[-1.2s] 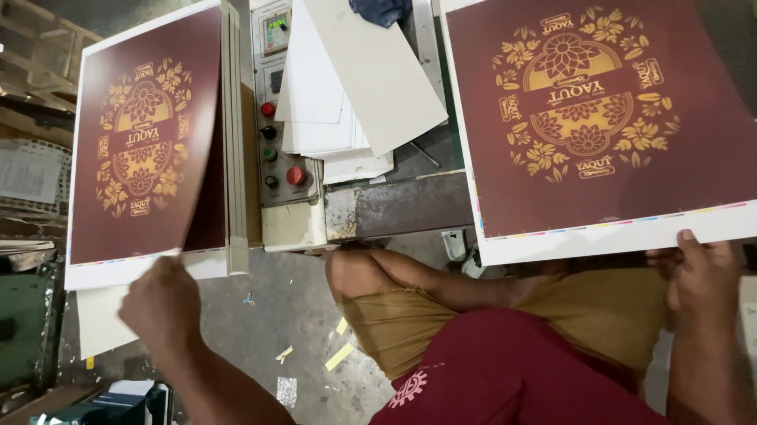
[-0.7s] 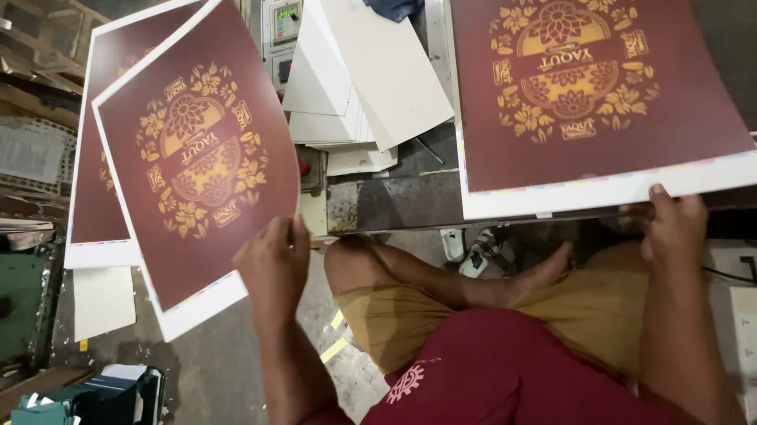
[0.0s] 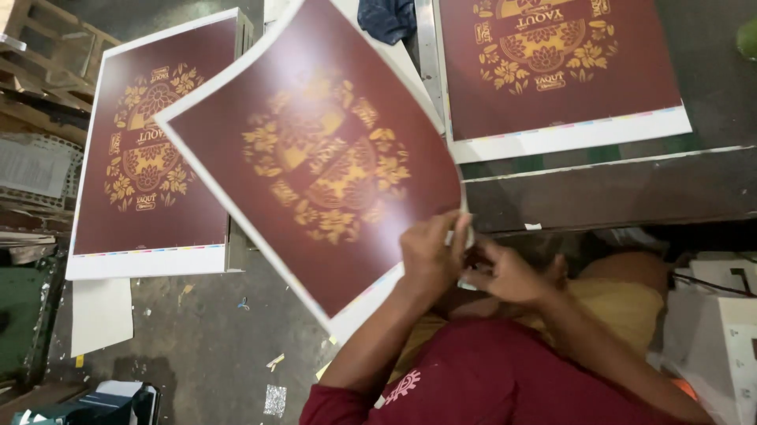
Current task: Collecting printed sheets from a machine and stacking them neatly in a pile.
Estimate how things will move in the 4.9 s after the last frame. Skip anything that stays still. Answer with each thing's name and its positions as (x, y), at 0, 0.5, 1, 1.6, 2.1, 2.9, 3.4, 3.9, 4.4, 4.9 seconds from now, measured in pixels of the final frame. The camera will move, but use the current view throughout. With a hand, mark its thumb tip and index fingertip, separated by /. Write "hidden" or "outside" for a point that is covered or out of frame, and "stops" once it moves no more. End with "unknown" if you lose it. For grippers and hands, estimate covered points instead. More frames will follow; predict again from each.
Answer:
maroon and gold printed sheet: (322, 158) (447, 132) (575, 121) (573, 121) (549, 63) (554, 12) (554, 12) hidden hidden hidden
maroon and gold printed sheet: (150, 138) (150, 138) (150, 138) (182, 129) (219, 153) (377, 111) (478, 106) (560, 110) (547, 85) (519, 21)
maroon and gold printed sheet: hidden hidden hidden hidden (131, 145) (131, 145) (131, 145) (169, 114) (213, 107) (195, 136)
left hand: (468, 218)/(461, 216) (326, 223)/(318, 202) (234, 249)/(196, 247) (203, 248)/(206, 267) (300, 227)/(293, 246) (498, 248)/(488, 222) (227, 243)/(214, 236) (225, 258)/(201, 261) (256, 231)/(251, 251) (322, 237)/(317, 245)
right hand: (466, 268)/(462, 238) (575, 229)/(574, 218) (701, 261)/(717, 241) (676, 255)/(684, 244) (636, 172)/(635, 161) (475, 254)/(473, 248) (604, 223)/(601, 213) (689, 258)/(688, 249) (647, 218)/(648, 208) (611, 197)/(620, 182)

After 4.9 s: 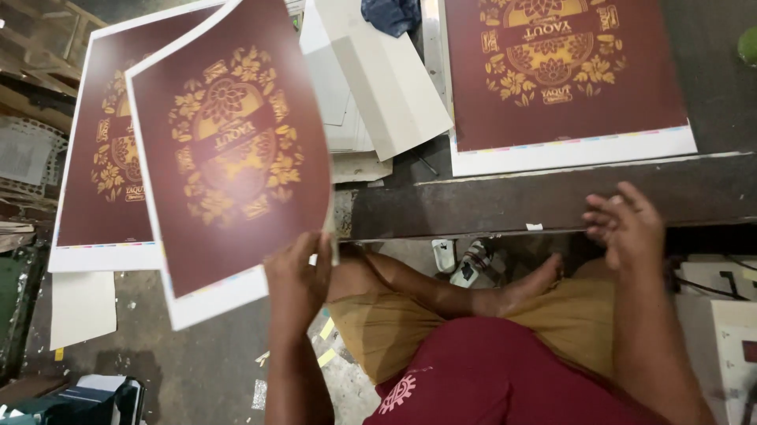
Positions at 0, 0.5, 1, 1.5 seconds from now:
maroon and gold printed sheet: (233, 139) (354, 127) (488, 112) (588, 121)
maroon and gold printed sheet: (115, 142) (115, 142) (115, 142) (176, 112)
left hand: (328, 235)/(322, 243) (493, 227)/(478, 232) (251, 224)/(244, 214) (215, 250)/(201, 252)
right hand: (615, 198)/(624, 184) (462, 263)/(466, 241) (603, 221)/(604, 207) (695, 259)/(698, 245)

